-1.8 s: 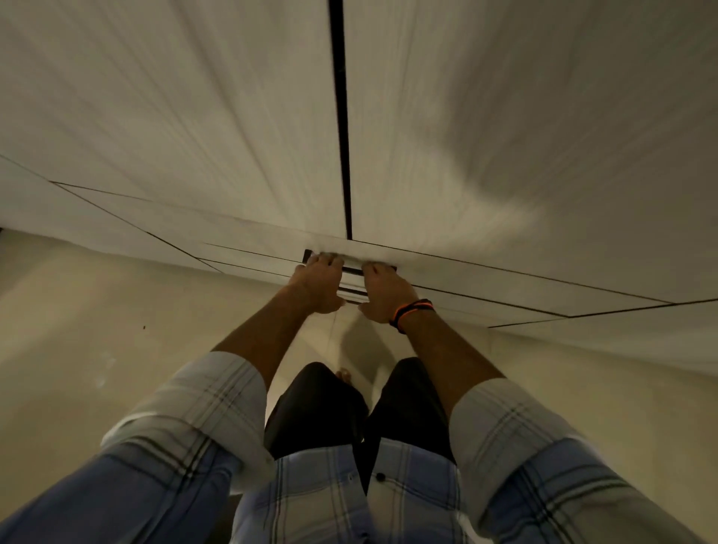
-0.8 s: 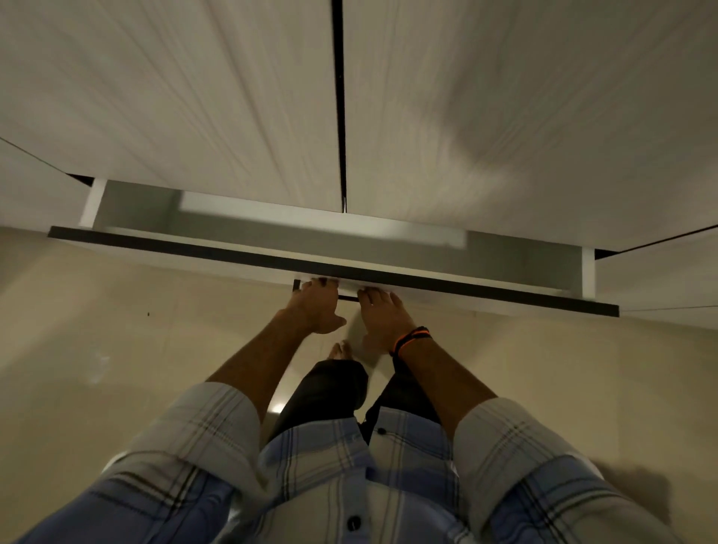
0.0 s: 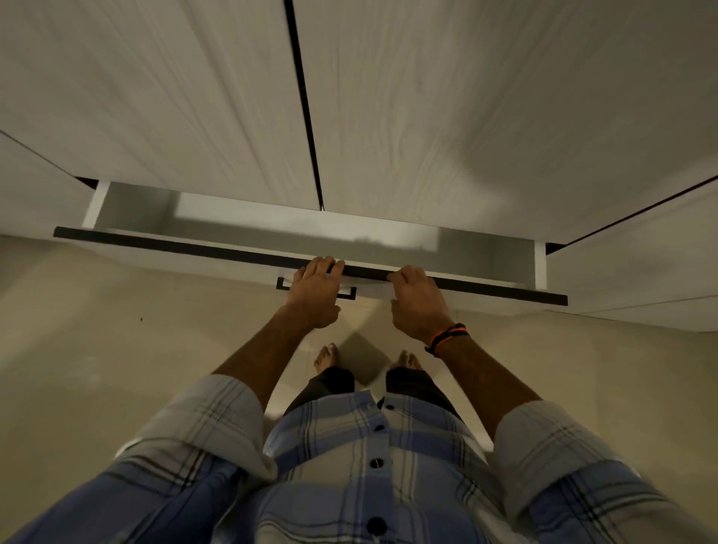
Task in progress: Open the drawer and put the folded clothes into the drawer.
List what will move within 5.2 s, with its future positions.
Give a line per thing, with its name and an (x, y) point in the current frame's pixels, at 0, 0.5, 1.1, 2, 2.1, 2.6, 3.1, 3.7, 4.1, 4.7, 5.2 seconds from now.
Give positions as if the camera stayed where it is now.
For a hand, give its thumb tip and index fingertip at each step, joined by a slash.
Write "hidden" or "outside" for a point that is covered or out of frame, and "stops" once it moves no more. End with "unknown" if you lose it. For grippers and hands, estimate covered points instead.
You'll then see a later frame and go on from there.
wide white drawer with black handle: (316, 245) (297, 247) (294, 254) (307, 279) (305, 276) (292, 289) (328, 336) stops
left hand: (338, 307)/(340, 257) (373, 330)/(353, 276) (431, 396)/(397, 345) (527, 493)/(475, 471) (538, 503)/(483, 487) outside/(538, 543) outside outside outside outside outside
right hand: (397, 301)/(392, 275) (438, 348)/(421, 287) (484, 412)/(449, 348) (562, 496)/(507, 456) (572, 502)/(511, 464) (604, 543)/(533, 521) outside/(592, 538) outside outside outside outside

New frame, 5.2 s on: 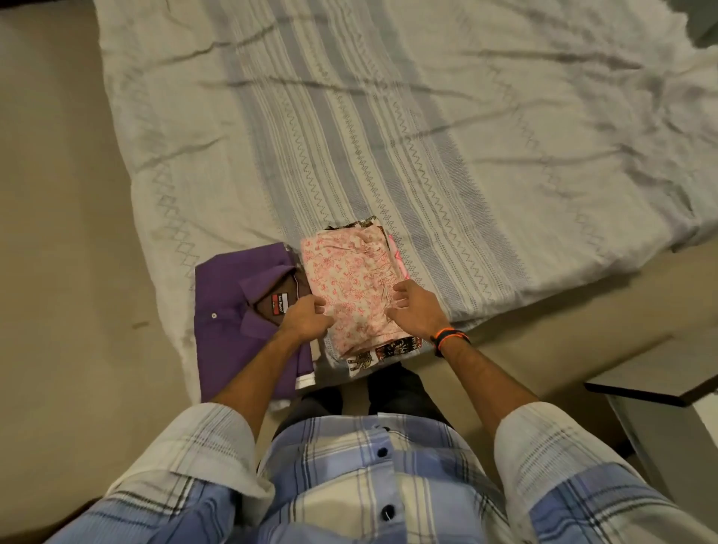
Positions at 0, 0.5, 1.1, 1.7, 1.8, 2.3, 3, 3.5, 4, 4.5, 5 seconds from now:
folded clothes stack with pink floral top: (356, 289) (360, 282) (358, 278) (369, 279) (373, 281) (435, 315) outside outside outside outside outside
left hand: (336, 319)/(323, 305) (346, 298)/(338, 309) (352, 286)/(339, 290) (360, 281)/(347, 280) (365, 281)/(349, 278) (432, 307)/(409, 290) outside/(692, 407) outside outside outside outside
right hand: (384, 309)/(395, 287) (388, 293)/(409, 275) (375, 273)/(388, 272) (388, 267)/(399, 254) (393, 270)/(405, 256) (472, 313)/(486, 293) outside outside outside outside outside

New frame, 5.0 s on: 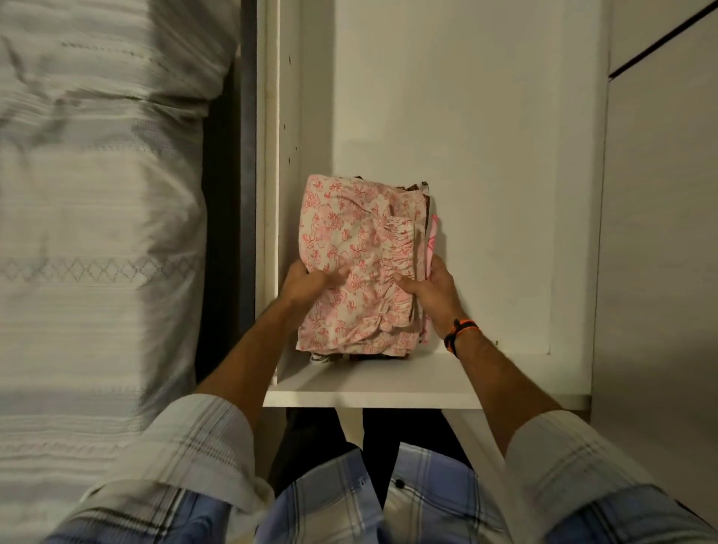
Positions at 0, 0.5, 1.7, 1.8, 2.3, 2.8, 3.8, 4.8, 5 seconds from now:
folded clothes stack with pink floral top: (365, 267) (368, 269) (362, 293) stops
left hand: (350, 276)/(339, 261) (338, 282)/(310, 263) (349, 326)/(328, 277) (344, 345)/(321, 298) (246, 509)/(216, 458) outside outside outside outside
right hand: (389, 275)/(411, 250) (403, 277)/(433, 246) (385, 304)/(398, 252) (378, 322)/(397, 272) (301, 484)/(313, 440) outside outside outside outside

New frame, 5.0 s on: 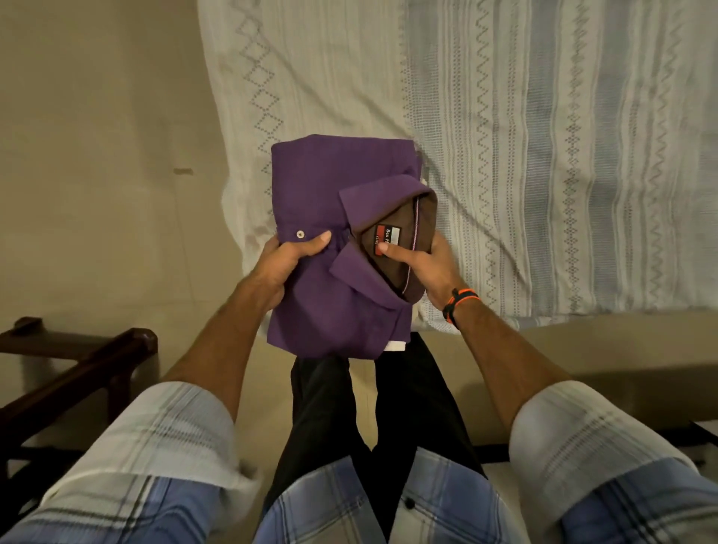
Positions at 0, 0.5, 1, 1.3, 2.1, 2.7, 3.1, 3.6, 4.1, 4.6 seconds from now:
folded clothes stack with purple polo shirt: (348, 245) (414, 321) outside outside outside outside outside outside outside outside
left hand: (332, 238)/(322, 228) (415, 316)/(398, 279) outside outside outside outside outside outside outside outside
right hand: (380, 251)/(393, 232) (479, 336)/(494, 311) outside outside outside outside outside outside outside outside

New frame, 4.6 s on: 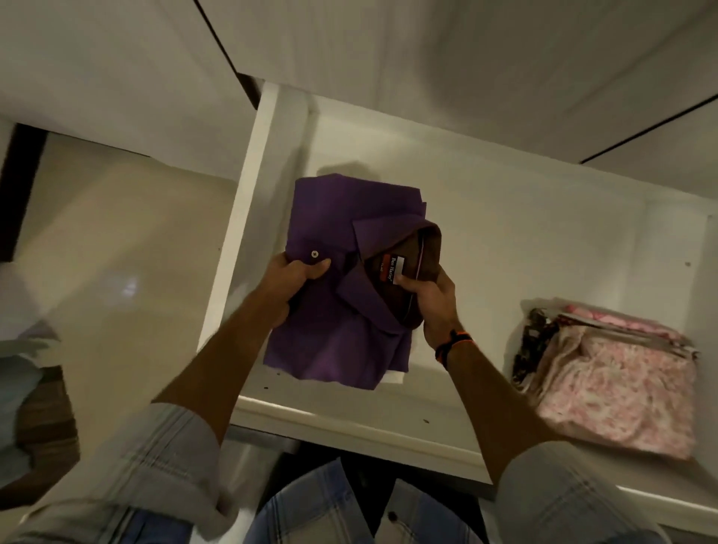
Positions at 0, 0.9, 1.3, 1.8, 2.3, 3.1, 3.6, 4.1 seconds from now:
wide white drawer with black handle: (477, 286) (477, 286) (477, 286) (477, 286) (477, 286) (484, 288) (490, 270) (493, 220)
folded clothes stack with purple polo shirt: (351, 278) (331, 250) (333, 253) stops
left hand: (333, 265)/(324, 255) (329, 292)/(305, 225) (327, 298)/(306, 228) (358, 327)/(328, 262) (480, 441)/(445, 375) (463, 543)/(469, 483) (458, 533)/(471, 459) (490, 439)/(497, 351)
right hand: (396, 282)/(406, 264) (352, 273)/(372, 238) (353, 270)/(371, 235) (393, 313)/(408, 269) (528, 441)/(539, 390) outside/(561, 511) (533, 543)/(563, 489) (549, 445)/(591, 379)

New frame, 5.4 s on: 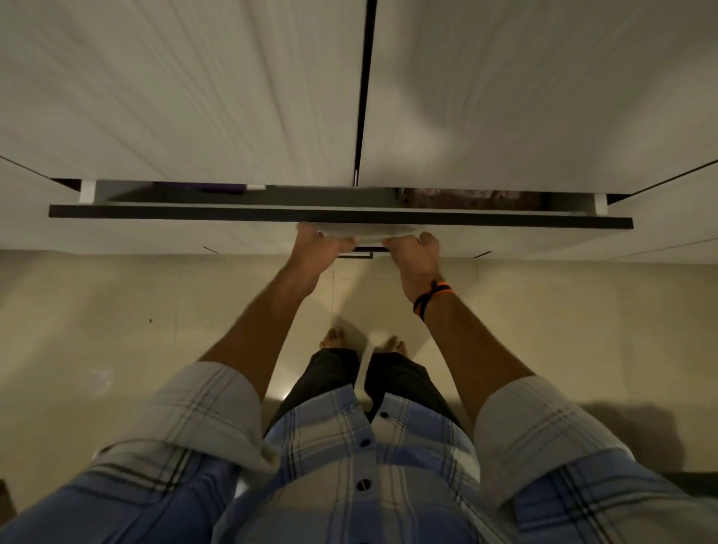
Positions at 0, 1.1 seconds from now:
left hand: (367, 238)/(329, 221) (356, 199)/(333, 191)
right hand: (386, 246)/(402, 234) (390, 217)/(392, 193)

